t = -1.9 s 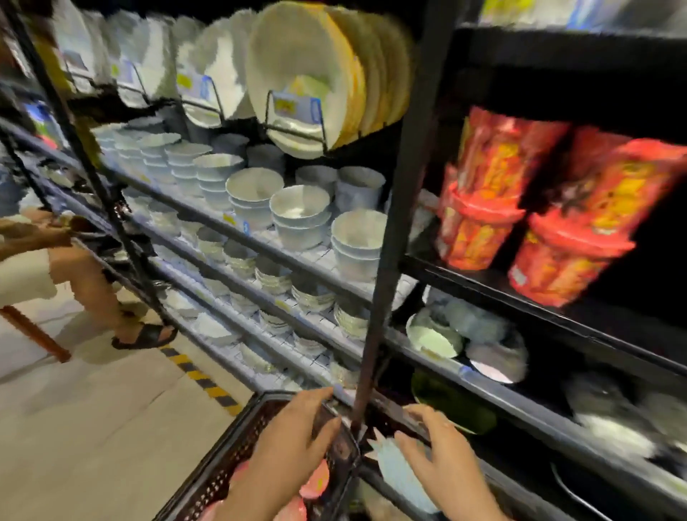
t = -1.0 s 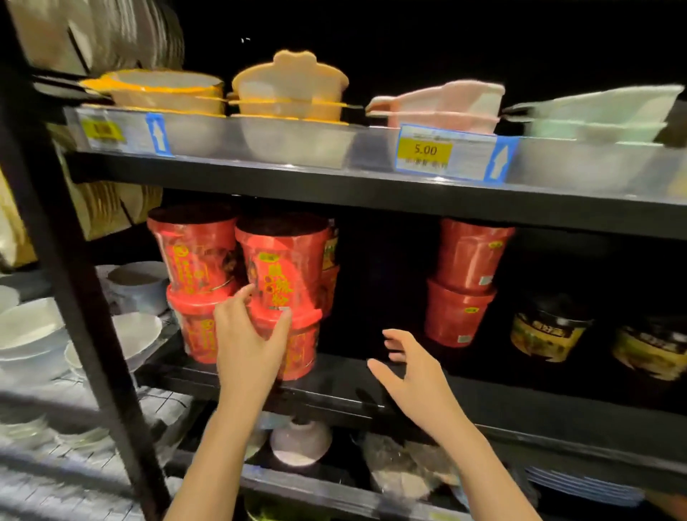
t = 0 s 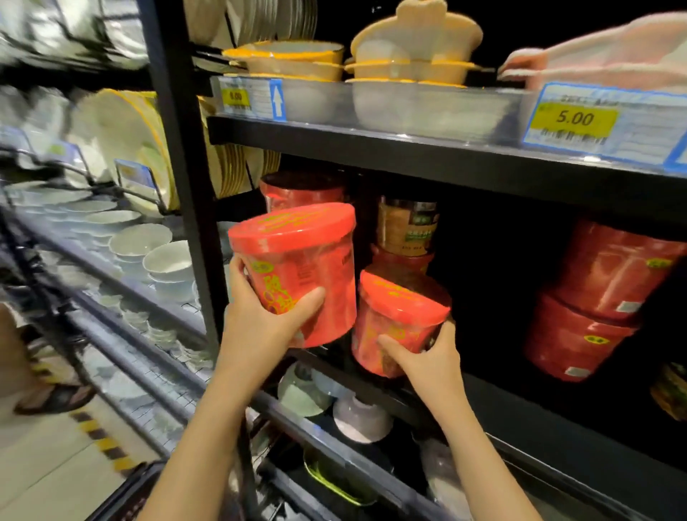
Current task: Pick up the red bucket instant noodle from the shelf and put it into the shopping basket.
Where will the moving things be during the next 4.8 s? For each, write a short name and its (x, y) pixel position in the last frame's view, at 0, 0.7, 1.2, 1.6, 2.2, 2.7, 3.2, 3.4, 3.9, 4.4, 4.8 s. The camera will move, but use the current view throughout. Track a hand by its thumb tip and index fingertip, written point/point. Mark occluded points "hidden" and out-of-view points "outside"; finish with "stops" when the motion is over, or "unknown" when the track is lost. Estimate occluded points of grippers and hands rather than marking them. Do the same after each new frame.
red instant noodle bucket: (298, 271) outside outside outside outside outside outside outside outside outside outside
red instant noodle bucket: (395, 320) outside (97, 509) (136, 504) outside outside outside outside outside outside (168, 517)
left hand: (325, 297)/(264, 240) outside outside outside outside outside outside outside outside outside outside
right hand: (375, 338)/(419, 305) outside/(237, 507) outside/(132, 474) outside/(156, 477) outside/(187, 507) outside/(190, 513) outside outside (181, 511)/(182, 502) (184, 507)/(183, 503) (175, 515)/(185, 499)

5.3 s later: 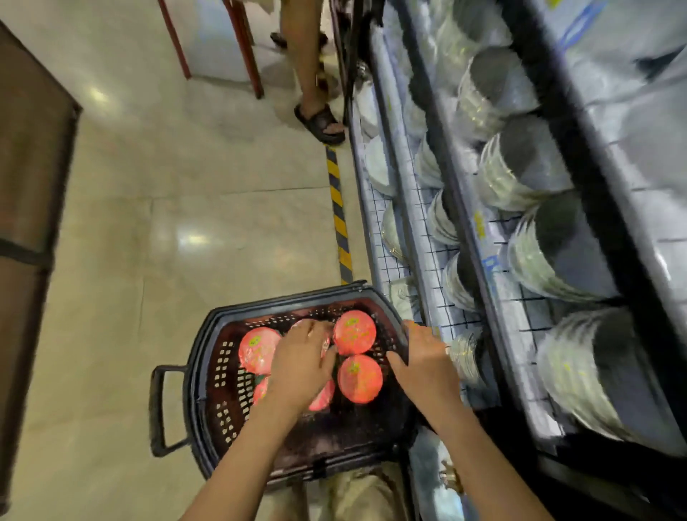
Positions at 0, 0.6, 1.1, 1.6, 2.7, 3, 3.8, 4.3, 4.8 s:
red instant noodle bucket: hidden hidden hidden hidden hidden hidden outside outside (252, 410)
red instant noodle bucket: hidden hidden hidden hidden hidden hidden outside outside (329, 395)
left hand: (334, 353)/(327, 342) outside/(459, 461) unknown
right hand: (388, 354)/(403, 326) outside unknown

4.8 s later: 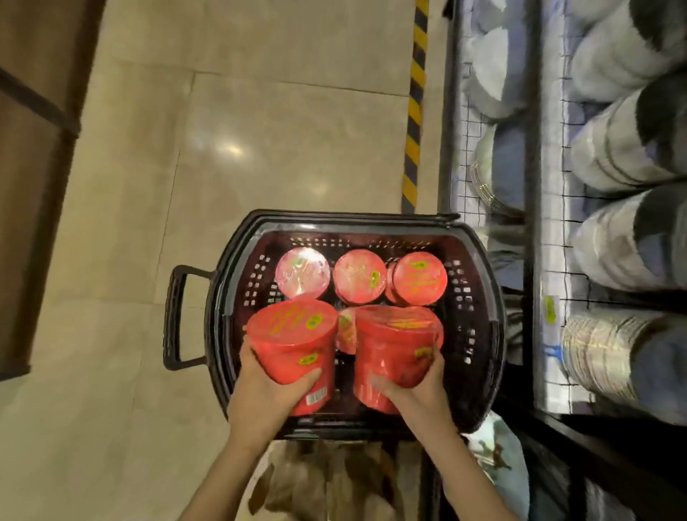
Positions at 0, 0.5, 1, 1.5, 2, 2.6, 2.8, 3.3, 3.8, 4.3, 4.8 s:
red instant noodle bucket: (294, 350) (302, 320) (309, 328) (302, 331) (299, 335) (295, 328) stops
red instant noodle bucket: (394, 354) (368, 329) (364, 325) (358, 331) (358, 333) stops
left hand: (325, 375)/(259, 328) (322, 343)/(286, 302) (305, 341)/(287, 318) (286, 339)/(278, 326) (279, 346)/(275, 332) (280, 354)/(276, 332) (289, 364)/(290, 327) outside unknown
right hand: (369, 377)/(422, 336) (346, 354)/(390, 319) (346, 355)/(377, 323) (367, 345)/(374, 335) (367, 351)/(377, 346) (371, 356)/(392, 338) (396, 375)/(419, 347) outside unknown

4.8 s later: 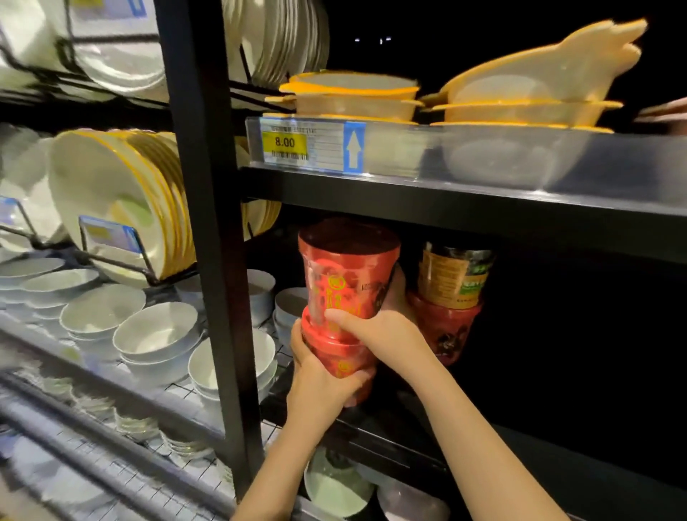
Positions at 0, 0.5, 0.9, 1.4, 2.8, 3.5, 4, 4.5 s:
red instant noodle bucket: (341, 357) (327, 353) (283, 447) outside outside outside outside outside
red instant noodle bucket: (348, 274) (402, 274) (461, 401) outside outside outside outside outside
left hand: (377, 373)/(302, 311) (361, 376)/(287, 318) (318, 515)/(234, 393) outside outside outside outside outside
right hand: (335, 308)/(367, 303) (380, 305)/(408, 263) (421, 456)/(478, 360) outside outside outside outside outside

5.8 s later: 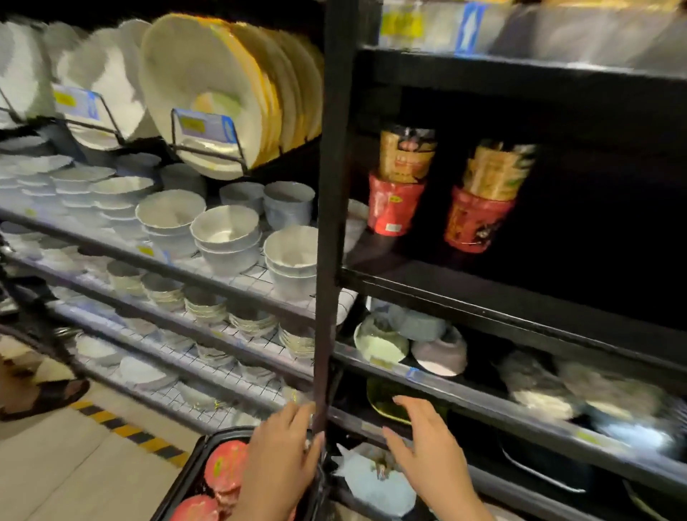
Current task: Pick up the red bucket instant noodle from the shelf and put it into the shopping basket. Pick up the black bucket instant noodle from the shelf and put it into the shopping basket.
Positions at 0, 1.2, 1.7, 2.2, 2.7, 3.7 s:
red instant noodle bucket: (393, 204) (404, 197) (414, 204) (458, 221) (465, 225) (465, 225)
red instant noodle bucket: (478, 219) (490, 209) (492, 212) (536, 241) (558, 230) (558, 230)
black and yellow instant noodle bucket: (407, 154) (422, 146) (430, 153) (480, 164) (485, 162) (646, 307)
black and yellow instant noodle bucket: (498, 170) (506, 165) (507, 169) (563, 193) (572, 190) outside
left hand: (322, 441)/(317, 426) (421, 209)/(374, 185) (421, 218)/(377, 189) (462, 242)/(409, 196) (480, 192)/(421, 153) (583, 361)/(520, 276)
right hand: (380, 416)/(387, 382) (468, 222)/(526, 193) (461, 224)/(512, 196) (504, 262)/(554, 232) (533, 215)/(614, 179) outside

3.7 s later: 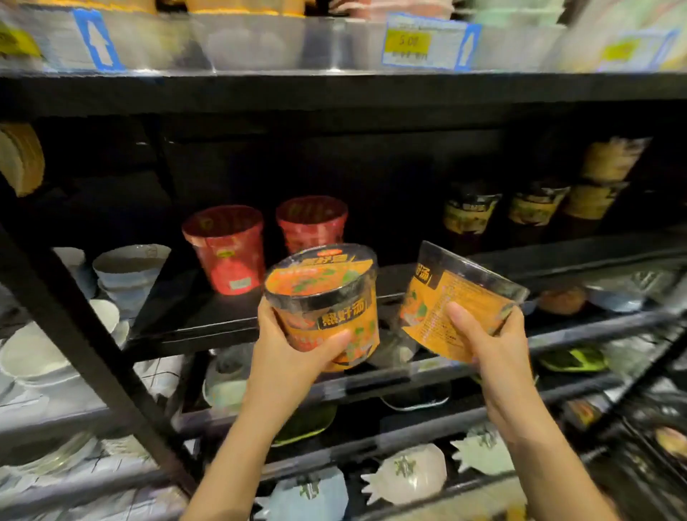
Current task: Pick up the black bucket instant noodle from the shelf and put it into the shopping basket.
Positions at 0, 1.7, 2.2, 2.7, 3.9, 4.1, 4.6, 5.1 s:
black and yellow instant noodle bucket: (324, 304) outside outside outside outside outside outside outside
black and yellow instant noodle bucket: (458, 304) outside outside outside outside outside outside outside
left hand: (353, 343)/(296, 279) outside outside outside outside/(686, 501) outside outside outside
right hand: (446, 312)/(473, 285) outside outside outside outside outside outside outside

